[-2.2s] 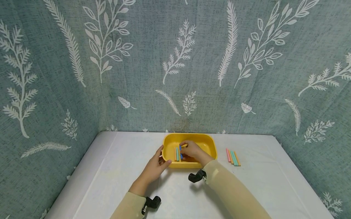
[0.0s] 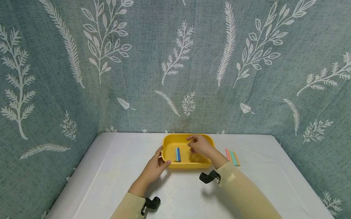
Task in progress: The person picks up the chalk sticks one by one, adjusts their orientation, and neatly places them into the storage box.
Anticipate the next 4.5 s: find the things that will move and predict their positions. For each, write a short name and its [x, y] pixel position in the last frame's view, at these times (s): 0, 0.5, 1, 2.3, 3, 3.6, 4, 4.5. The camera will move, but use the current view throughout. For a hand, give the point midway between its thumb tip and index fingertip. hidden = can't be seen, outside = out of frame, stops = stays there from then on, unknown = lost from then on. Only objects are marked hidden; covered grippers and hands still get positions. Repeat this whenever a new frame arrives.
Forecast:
right hand: [182, 142] [190, 140] [200, 141] [223, 146] [230, 151] [230, 153] stops

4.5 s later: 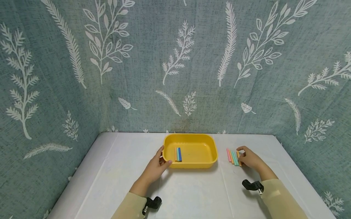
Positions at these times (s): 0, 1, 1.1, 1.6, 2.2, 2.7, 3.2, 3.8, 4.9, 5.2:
orange chalk stick: [239, 158] [233, 146] [230, 144] [211, 139] [195, 141] [186, 147] [185, 151] [183, 153] stops
right hand: [232, 154] [226, 141] [223, 140] [205, 134] [189, 136] [180, 142] [179, 146] [177, 149] [178, 149] [180, 146]

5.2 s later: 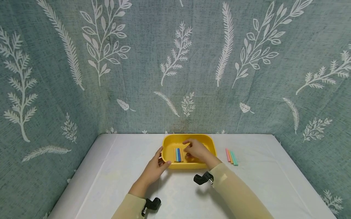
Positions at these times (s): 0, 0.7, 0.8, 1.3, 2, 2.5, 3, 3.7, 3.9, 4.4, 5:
right hand: [179, 147] [189, 142] [191, 142] [206, 143] [223, 146] [227, 149] [229, 152] [229, 153] stops

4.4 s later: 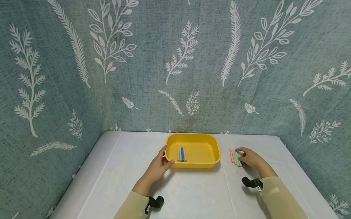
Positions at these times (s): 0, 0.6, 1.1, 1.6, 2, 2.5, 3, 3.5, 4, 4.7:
mint green chalk stick: [239, 159] [240, 161] [242, 161] [240, 152] [230, 145] [213, 143] [198, 145] [191, 150] [189, 152] [187, 154]
right hand: [232, 154] [233, 155] [234, 154] [233, 145] [224, 139] [207, 136] [192, 139] [185, 144] [183, 146] [183, 148]

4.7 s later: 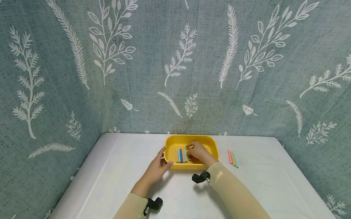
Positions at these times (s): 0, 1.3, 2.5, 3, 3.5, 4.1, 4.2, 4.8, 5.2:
right hand: [181, 150] [199, 144] [225, 147] [229, 152] [229, 156] stops

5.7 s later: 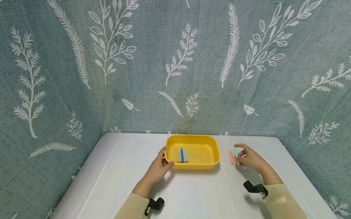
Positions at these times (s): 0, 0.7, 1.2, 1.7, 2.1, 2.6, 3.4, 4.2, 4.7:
mint green chalk stick: [236, 155] [226, 147] [214, 146] [203, 145] [197, 146] [192, 150] [189, 153] stops
right hand: [229, 152] [219, 143] [208, 141] [197, 142] [191, 142] [185, 147] [183, 151] [183, 151] [185, 149]

